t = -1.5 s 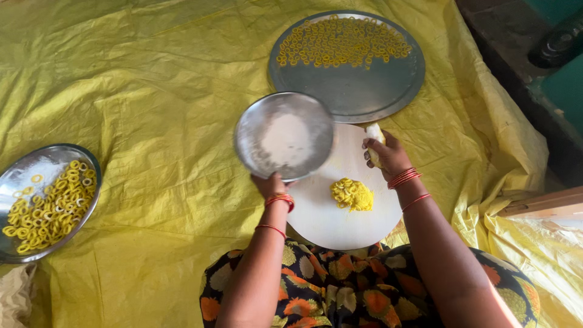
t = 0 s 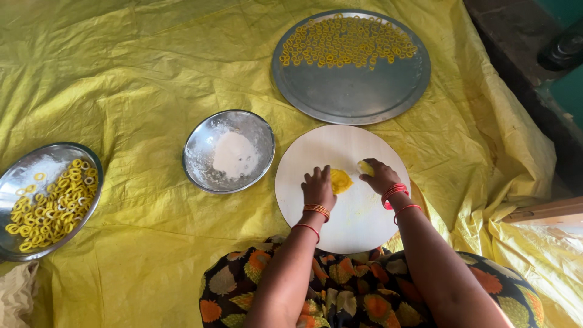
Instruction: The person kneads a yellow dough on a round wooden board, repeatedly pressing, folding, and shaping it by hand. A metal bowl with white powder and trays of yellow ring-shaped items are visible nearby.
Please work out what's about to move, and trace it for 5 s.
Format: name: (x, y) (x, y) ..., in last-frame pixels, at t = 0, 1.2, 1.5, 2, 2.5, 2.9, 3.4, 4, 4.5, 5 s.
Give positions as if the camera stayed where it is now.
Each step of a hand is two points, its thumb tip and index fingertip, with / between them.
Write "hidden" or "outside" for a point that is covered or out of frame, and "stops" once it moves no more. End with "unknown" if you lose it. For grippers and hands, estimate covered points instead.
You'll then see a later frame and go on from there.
large yellow dough lump: (339, 181) (324, 198) (321, 187) (321, 175) (334, 192) (330, 191) (333, 195) (333, 192) (337, 198) (333, 197)
dough-smeared white wrapper: (366, 169) (320, 174) stops
left hand: (330, 194)/(328, 171) (290, 230)/(291, 205) (284, 237)/(289, 213) (285, 229)/(289, 208) (319, 204)/(318, 174) (323, 200)/(325, 178) (326, 190)/(324, 182) (317, 184)/(316, 179) (329, 198)/(328, 183) (310, 184)/(309, 187)
right hand: (360, 177)/(365, 162) (314, 216)/(320, 175) (316, 197)/(319, 175) (316, 182)/(322, 166) (340, 179)/(338, 166) (333, 200)/(328, 180) (334, 187)/(334, 180) (337, 184)/(334, 180) (336, 196)/(341, 176) (336, 201)/(333, 182)

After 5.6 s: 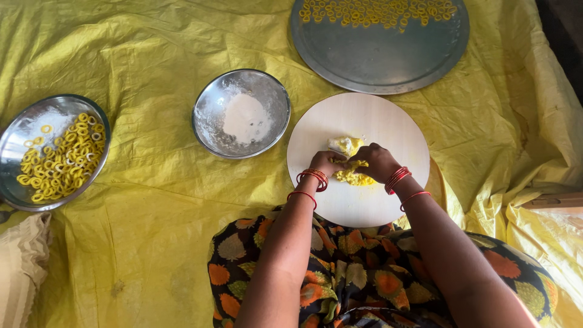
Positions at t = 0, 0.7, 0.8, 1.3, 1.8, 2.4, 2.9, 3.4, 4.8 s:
small clump of yellow dough scraps: hidden hidden hidden hidden hidden (326, 153) (317, 150) (319, 152) (339, 150)
left hand: (348, 167)/(343, 160) (334, 144)/(333, 152) (339, 154)/(332, 155) (331, 148)/(330, 150) (352, 177)/(337, 152) (339, 154)/(334, 151) (324, 153)/(324, 147) (325, 158)/(325, 154) (343, 141)/(341, 141)
right hand: (355, 172)/(351, 160) (373, 155)/(370, 149) (369, 150)/(366, 149) (359, 156)/(362, 154) (365, 173)/(374, 161) (380, 162)/(378, 159) (384, 153)/(382, 150) (370, 165)/(372, 161) (375, 158)/(377, 154)

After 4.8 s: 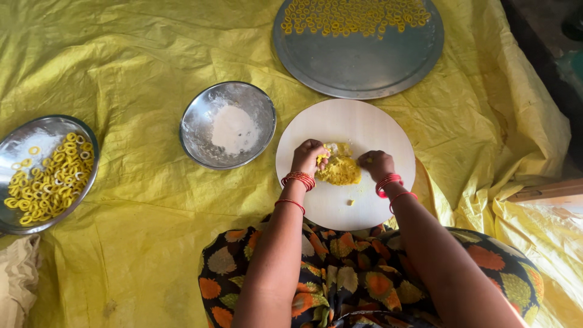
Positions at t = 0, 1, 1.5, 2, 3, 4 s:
small clump of yellow dough scraps: (322, 158) (325, 155) (341, 160) (352, 162) (363, 165) (354, 152)
left hand: (324, 149)/(323, 149) (327, 143)/(331, 143) (330, 144)/(334, 144) (365, 153)/(359, 136) (319, 143)/(318, 133) (340, 147)/(342, 141)
right hand: (359, 164)/(361, 160) (356, 159)/(356, 156) (357, 148)/(351, 149) (363, 150)/(355, 151) (365, 147)/(367, 146) (377, 131)/(359, 135)

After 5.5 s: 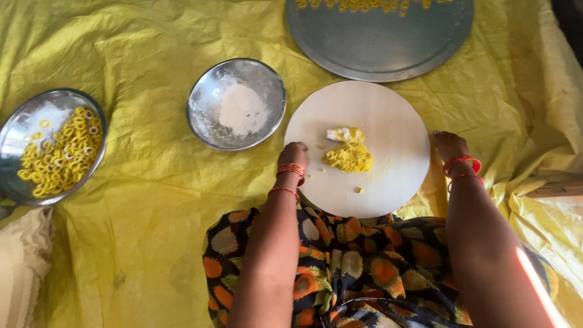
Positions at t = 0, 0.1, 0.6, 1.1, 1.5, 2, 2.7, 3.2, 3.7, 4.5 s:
large yellow dough lump: (348, 159) (348, 159) (337, 165) (345, 154) (357, 148) (357, 148) (357, 148) (364, 149) (358, 152) (366, 150)
left hand: (303, 153)/(307, 148) (309, 151)/(313, 145) (299, 149)/(298, 151) (297, 158)/(300, 161) (300, 159)/(303, 159) (312, 170)/(307, 166) (372, 165)/(372, 144) (347, 154)/(348, 135) (357, 156)/(352, 142) (363, 159)/(348, 145)
right hand: (433, 130)/(436, 135) (433, 128)/(443, 126) (346, 175)/(341, 147) (347, 167)/(345, 145) (329, 184)/(327, 180) (357, 186)/(353, 185) (368, 152)/(360, 156) (430, 137)/(434, 136) (360, 155)/(361, 145) (393, 138)/(393, 137)

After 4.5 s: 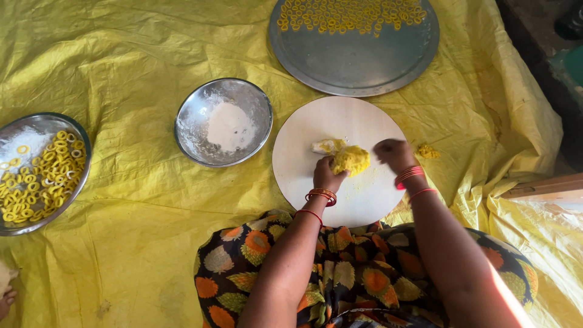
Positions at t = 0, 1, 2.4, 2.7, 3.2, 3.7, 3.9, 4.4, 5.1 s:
left hand: (349, 170)/(334, 157) (357, 178)/(342, 155) (358, 181)/(346, 157) (363, 178)/(345, 157) (358, 176)/(346, 154) (361, 179)/(349, 161) (359, 177)/(346, 154) (357, 177)/(345, 153) (356, 179)/(342, 158)
right hand: (376, 149)/(376, 148) (357, 163)/(366, 159) (376, 148)/(373, 145) (356, 166)/(357, 158) (372, 154)/(370, 152) (358, 164)/(362, 156) (360, 157)/(359, 154) (354, 167)/(357, 156) (368, 156)/(366, 155)

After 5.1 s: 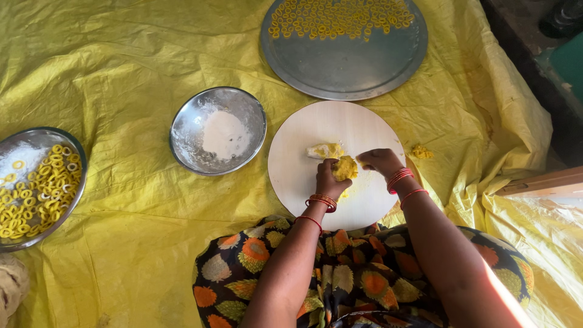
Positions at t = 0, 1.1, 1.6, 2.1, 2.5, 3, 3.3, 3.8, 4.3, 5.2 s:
large yellow dough lump: (345, 169) (337, 157) (330, 152) (319, 146) (298, 142) (296, 146) (296, 147) (303, 148) (318, 151) (328, 155)
small clump of yellow dough scraps: (421, 152) (421, 152) (421, 152) (421, 152) (421, 152) (421, 152) (417, 152) (411, 151) (405, 150) (415, 155)
left hand: (350, 181)/(336, 161) (344, 172)/(330, 146) (343, 165)/(322, 145) (330, 154)/(308, 138) (311, 147)/(285, 137) (307, 150)/(283, 141) (308, 149)/(284, 140) (312, 151)/(289, 141) (322, 153)/(310, 139) (328, 152)/(324, 139)
right hand: (362, 158)/(360, 157) (346, 167)/(346, 152) (348, 156)/(350, 152) (362, 149)/(361, 148) (349, 167)/(347, 166) (345, 194)/(342, 192) (391, 158)/(392, 155) (399, 142)/(401, 144) (408, 147)/(407, 144) (340, 155)/(343, 142)

